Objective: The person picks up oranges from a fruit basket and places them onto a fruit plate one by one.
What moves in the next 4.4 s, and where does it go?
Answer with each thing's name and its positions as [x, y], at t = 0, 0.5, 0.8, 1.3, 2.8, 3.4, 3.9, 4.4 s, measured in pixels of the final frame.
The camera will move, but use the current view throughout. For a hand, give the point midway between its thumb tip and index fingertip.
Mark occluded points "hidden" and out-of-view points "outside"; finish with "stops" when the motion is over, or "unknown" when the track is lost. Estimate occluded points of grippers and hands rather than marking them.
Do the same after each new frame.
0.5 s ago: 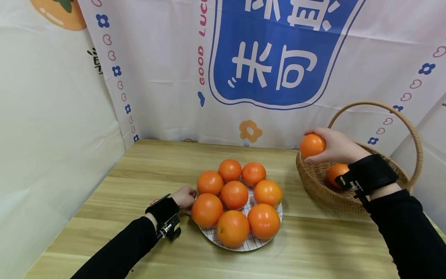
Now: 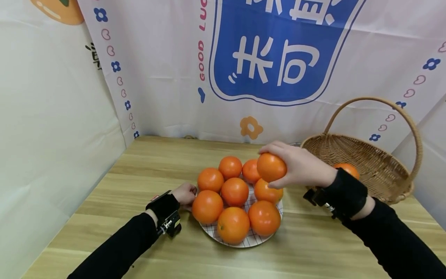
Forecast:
orange: [272, 167] [255, 185] [244, 191] [224, 197] [228, 193] [232, 192] stops
right hand: [258, 170] [242, 189] [231, 195] [211, 199] [214, 191] [236, 163] [303, 135] [324, 133]

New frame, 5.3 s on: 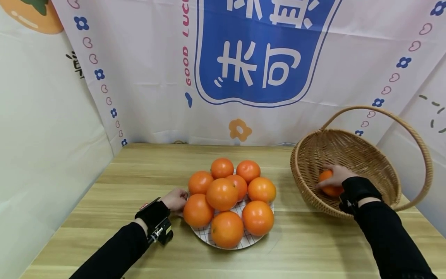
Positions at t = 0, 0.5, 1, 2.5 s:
orange: [332, 183] [331, 178] [322, 157] [247, 189]
right hand: [313, 175] [314, 170] [306, 152] [234, 192]

